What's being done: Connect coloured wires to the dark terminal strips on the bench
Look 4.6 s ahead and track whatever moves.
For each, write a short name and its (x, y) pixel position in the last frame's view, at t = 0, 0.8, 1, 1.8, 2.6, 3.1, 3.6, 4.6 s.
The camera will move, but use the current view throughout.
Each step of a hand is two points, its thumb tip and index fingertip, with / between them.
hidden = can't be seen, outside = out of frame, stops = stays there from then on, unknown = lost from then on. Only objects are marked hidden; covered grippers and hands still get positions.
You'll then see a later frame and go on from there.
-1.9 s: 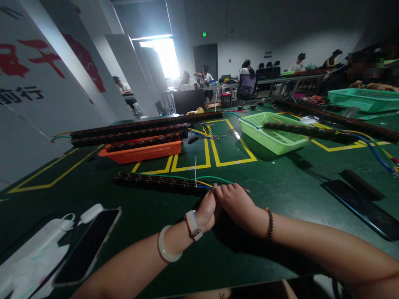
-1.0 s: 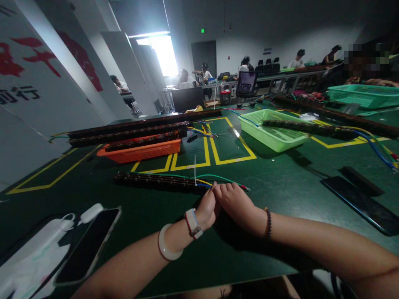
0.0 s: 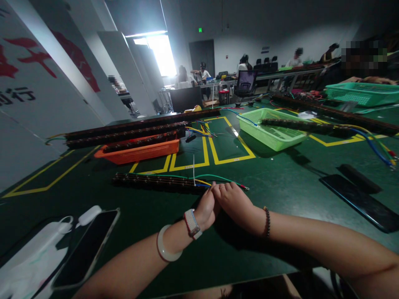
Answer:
left hand: (219, 183)/(217, 190) (218, 182)/(217, 190) (218, 182)/(216, 190) (218, 181)/(216, 190) (219, 182)/(217, 189) (222, 184)/(220, 189) (222, 185)/(222, 188) (220, 182)/(226, 188)
right hand: (221, 195)/(215, 187) (220, 194)/(217, 190) (220, 194)/(216, 190) (221, 195)/(216, 189) (220, 195)/(215, 187) (223, 195)/(216, 185) (225, 196)/(220, 190) (233, 178)/(232, 177)

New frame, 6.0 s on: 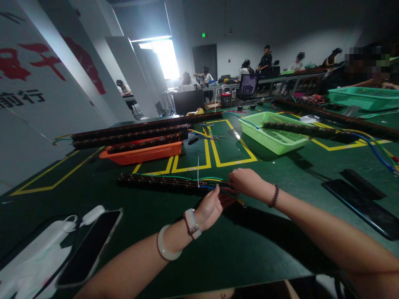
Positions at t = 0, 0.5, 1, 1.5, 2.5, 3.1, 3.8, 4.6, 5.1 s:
dark terminal strip with coloured wires and white cable tie: (165, 183) (165, 183) (166, 183) (166, 183) (166, 182) (165, 183) (155, 184) (386, 107) (297, 100)
left hand: (220, 184)/(228, 189) (220, 185)/(228, 190) (220, 184)/(230, 188) (219, 185)/(224, 195) (220, 186)/(228, 196) (228, 191)/(234, 227) (246, 226)/(235, 242) (248, 221)/(236, 241) (247, 219)/(236, 239)
right hand: (231, 184)/(235, 184) (231, 197)/(237, 194) (240, 191)/(238, 192) (240, 190)/(237, 192) (232, 197)/(230, 200) (230, 190)/(229, 193) (197, 190)/(202, 182) outside (327, 100)/(353, 96)

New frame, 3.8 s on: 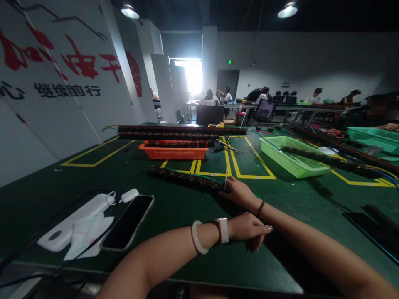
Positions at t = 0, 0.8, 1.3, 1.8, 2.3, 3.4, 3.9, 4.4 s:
dark terminal strip with coloured wires and white cable tie: (190, 179) (393, 145) (322, 134) (323, 146) stops
dark terminal strip with coloured wires: (176, 145) (176, 145) (176, 145) (176, 145) (176, 145) (177, 144) (177, 130) (190, 182)
left hand: (277, 229)/(261, 244) (276, 226)/(262, 244) (276, 224)/(262, 242) (275, 222)/(262, 240) (275, 223)/(262, 242) (270, 236)/(264, 244) (273, 231)/(262, 244) (277, 228)/(263, 243)
right hand: (222, 193)/(226, 187) outside (353, 136)/(378, 136) (348, 152)/(369, 159) (302, 128)/(312, 115) (199, 146)/(204, 141) (210, 140)/(216, 135) (222, 187)/(224, 179)

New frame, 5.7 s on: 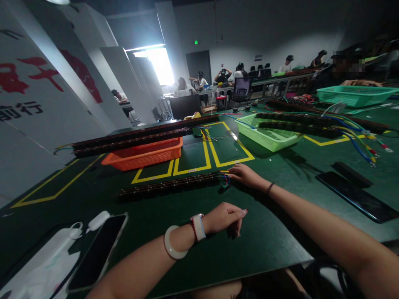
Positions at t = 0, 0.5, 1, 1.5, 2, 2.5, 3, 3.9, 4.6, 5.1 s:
dark terminal strip with coloured wires: (171, 188) (172, 184) (173, 180) (184, 172) (189, 170) (190, 176) (186, 192) (190, 196) (192, 196) (197, 193)
left hand: (248, 212)/(240, 230) (247, 209)/(239, 228) (241, 197)/(245, 218) (237, 171)/(249, 178) (235, 172)/(239, 172) (234, 173)/(242, 172) (234, 175)/(241, 173) (233, 174)/(241, 176) stops
right hand: (228, 177)/(227, 174) (232, 179)/(236, 179) (230, 175)/(234, 178) (232, 175)/(234, 178) (234, 180)/(234, 181) (240, 185)/(232, 178) (240, 183)/(234, 178) (240, 183)/(233, 179) (243, 187)/(235, 179) (246, 186)/(237, 179)

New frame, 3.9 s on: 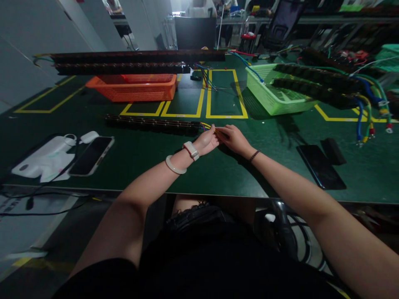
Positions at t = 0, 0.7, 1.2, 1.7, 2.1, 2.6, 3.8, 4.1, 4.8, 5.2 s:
right hand: (218, 135)/(214, 131) (220, 139)/(215, 131) (223, 138)/(217, 130) (223, 139)/(217, 131) (223, 139)/(217, 131) (222, 139)/(216, 132) (217, 131)/(219, 136) (218, 127)/(220, 131) (223, 126)/(225, 128) (218, 135)/(225, 135)

